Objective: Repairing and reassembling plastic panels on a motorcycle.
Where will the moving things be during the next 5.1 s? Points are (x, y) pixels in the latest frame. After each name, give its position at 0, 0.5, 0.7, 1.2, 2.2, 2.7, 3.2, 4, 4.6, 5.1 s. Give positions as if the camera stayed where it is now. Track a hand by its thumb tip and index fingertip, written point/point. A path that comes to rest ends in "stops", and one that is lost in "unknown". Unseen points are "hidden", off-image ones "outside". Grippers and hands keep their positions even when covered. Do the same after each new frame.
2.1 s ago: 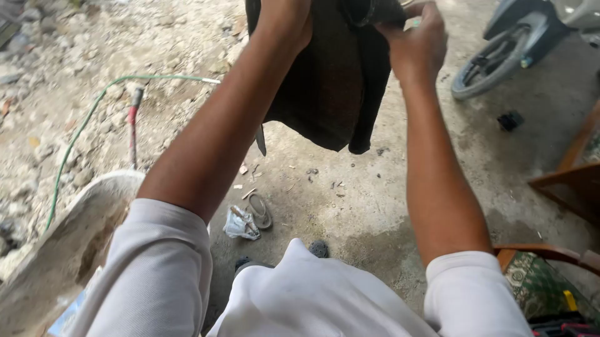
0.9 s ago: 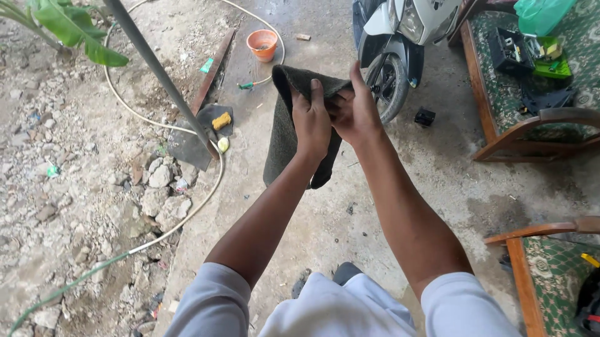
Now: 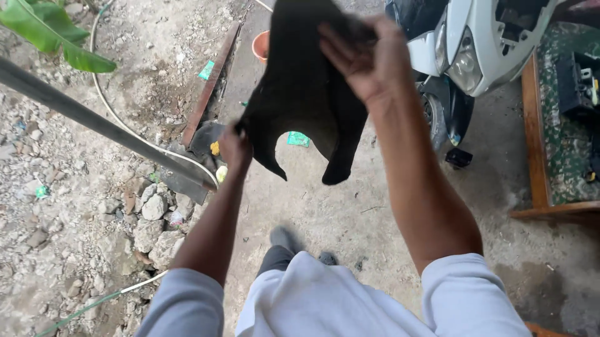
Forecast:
dark grey fabric mat: (302, 84) outside outside outside outside outside outside outside outside outside
left hand: (246, 125)/(242, 122) outside outside outside outside outside outside outside outside outside
right hand: (366, 21)/(352, 23) outside outside outside outside outside unknown

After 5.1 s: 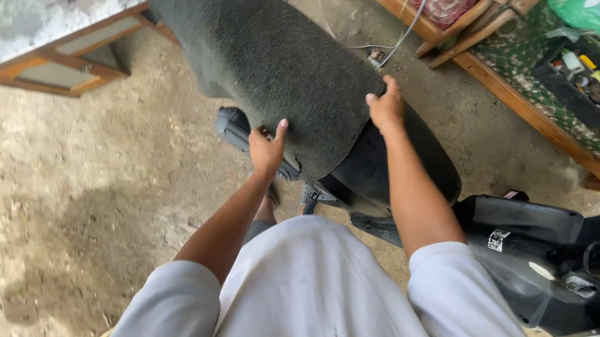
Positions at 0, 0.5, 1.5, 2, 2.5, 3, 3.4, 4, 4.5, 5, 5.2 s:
dark grey fabric mat: (281, 80) (278, 77) (278, 77) (278, 77) (278, 77) (289, 82) (284, 74) (301, 87) (302, 84) (305, 90) (305, 98)
left hand: (284, 122)/(260, 125) (321, 85)/(299, 53) (245, 89)/(229, 59) (155, 11)/outside outside outside outside outside outside outside outside/(250, 4)
right hand: (369, 95)/(388, 76) (335, 66)/(360, 41) (273, 50)/(296, 22) (227, 42)/(247, 20) (221, 25)/(239, 4) (213, 12)/outside outside (177, 24)/outside (182, 45)/(183, 38) (184, 53)/(185, 48) (187, 45)/(190, 46)

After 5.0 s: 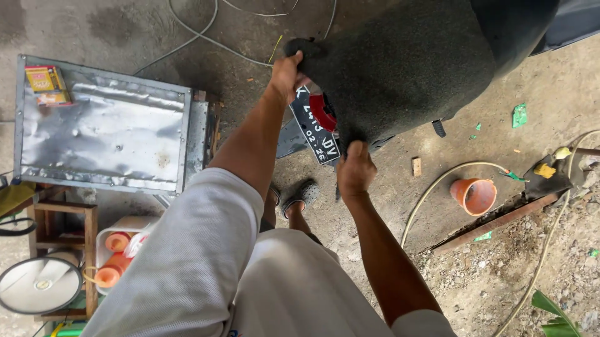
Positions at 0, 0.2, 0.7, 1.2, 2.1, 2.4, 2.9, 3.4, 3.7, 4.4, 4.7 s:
dark grey fabric mat: (398, 67) (402, 72) (403, 79) (399, 79) (409, 81) (405, 84) (393, 78) (397, 81) (395, 85) (396, 70) (396, 70)
left hand: (304, 48)/(311, 54) (306, 59)/(304, 69) (343, 66)/(300, 66) (334, 74)/(331, 75) (345, 77)/(358, 78) (345, 76)/(330, 73) (322, 39)/(315, 57) (325, 57)/(315, 65) (316, 65)/(311, 78) (418, 41)/(408, 2) (407, 44)/(402, 0)
right hand: (343, 152)/(353, 148) (334, 147)/(348, 143) (314, 148)/(335, 157) (327, 139)/(336, 149) (387, 73)/(423, 57) (387, 79)/(422, 61) (389, 76)/(421, 60) (409, 22)/(445, 33) (408, 18)/(444, 30) (417, 46)/(455, 58) (425, 37)/(459, 69)

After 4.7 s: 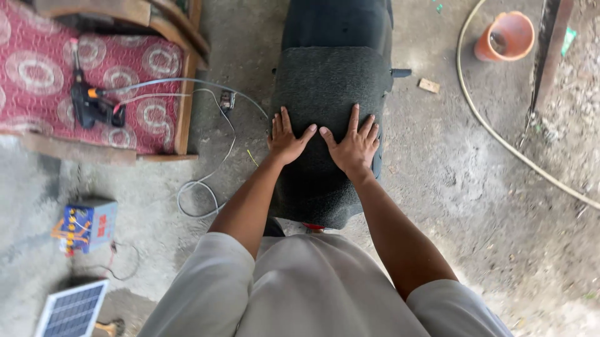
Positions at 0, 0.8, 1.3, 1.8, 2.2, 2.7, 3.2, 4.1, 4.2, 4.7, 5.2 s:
left hand: (316, 128)/(283, 107) (350, 118)/(340, 84) (355, 117)/(343, 83) (356, 119)/(345, 84) (354, 119)/(343, 84) (351, 119)/(339, 84) (349, 120)/(337, 84) (344, 117)/(331, 82) (342, 122)/(330, 84) (315, 251)/(344, 225) outside/(283, 334)
right hand: (319, 129)/(361, 104) (337, 133)/(374, 127) (365, 130)/(387, 129) (369, 130)/(390, 129) (364, 127)/(387, 130) (360, 229)/(355, 229) (331, 225)/(336, 229) (309, 270)/(312, 268) (304, 290)/(306, 288) outside outside

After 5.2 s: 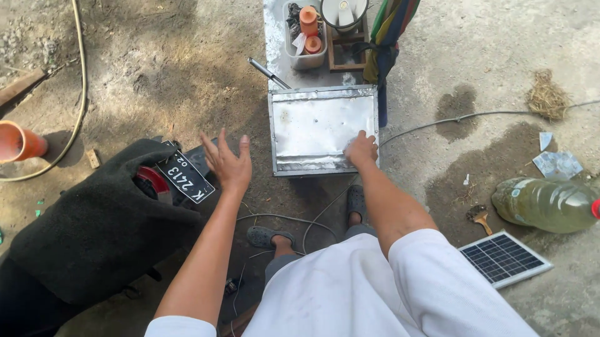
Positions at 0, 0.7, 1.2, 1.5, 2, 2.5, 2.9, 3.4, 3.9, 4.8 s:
small yellow and red box: (356, 149) (353, 138) (284, 139) (257, 159) (269, 201) (282, 291) outside outside outside outside
left hand: (244, 138)/(221, 129) (304, 152)/(282, 150) (288, 162)/(260, 150) (272, 169)/(244, 163) (284, 208)/(270, 211) (301, 298)/(292, 306) outside outside outside (304, 317)/(295, 324)
right hand: (344, 151)/(361, 136) (349, 146)/(363, 127) (278, 137)/(281, 120) (251, 162)/(247, 153) (273, 216)/(270, 217) (292, 320)/(283, 309) outside outside outside (295, 234)/(294, 223)

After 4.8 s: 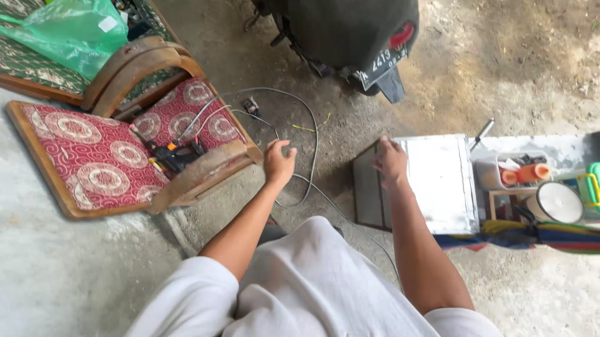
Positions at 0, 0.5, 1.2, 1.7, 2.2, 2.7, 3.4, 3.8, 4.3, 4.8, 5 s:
left hand: (294, 151)/(287, 143) (362, 165)/(356, 156) (356, 175)/(351, 166) (375, 192)/(373, 181) (434, 226)/(431, 215) (549, 284)/(544, 270) (590, 277)/(579, 264) outside/(596, 215) (573, 162)/(563, 162) (515, 132)/(505, 126) (501, 130)/(489, 124)
right hand: (382, 139)/(381, 142) (440, 159)/(434, 158) (440, 189)/(434, 184) (467, 223)/(457, 217) (551, 301)/(526, 284) outside outside outside outside/(578, 227) (545, 227)/(524, 224) (549, 214)/(532, 207)

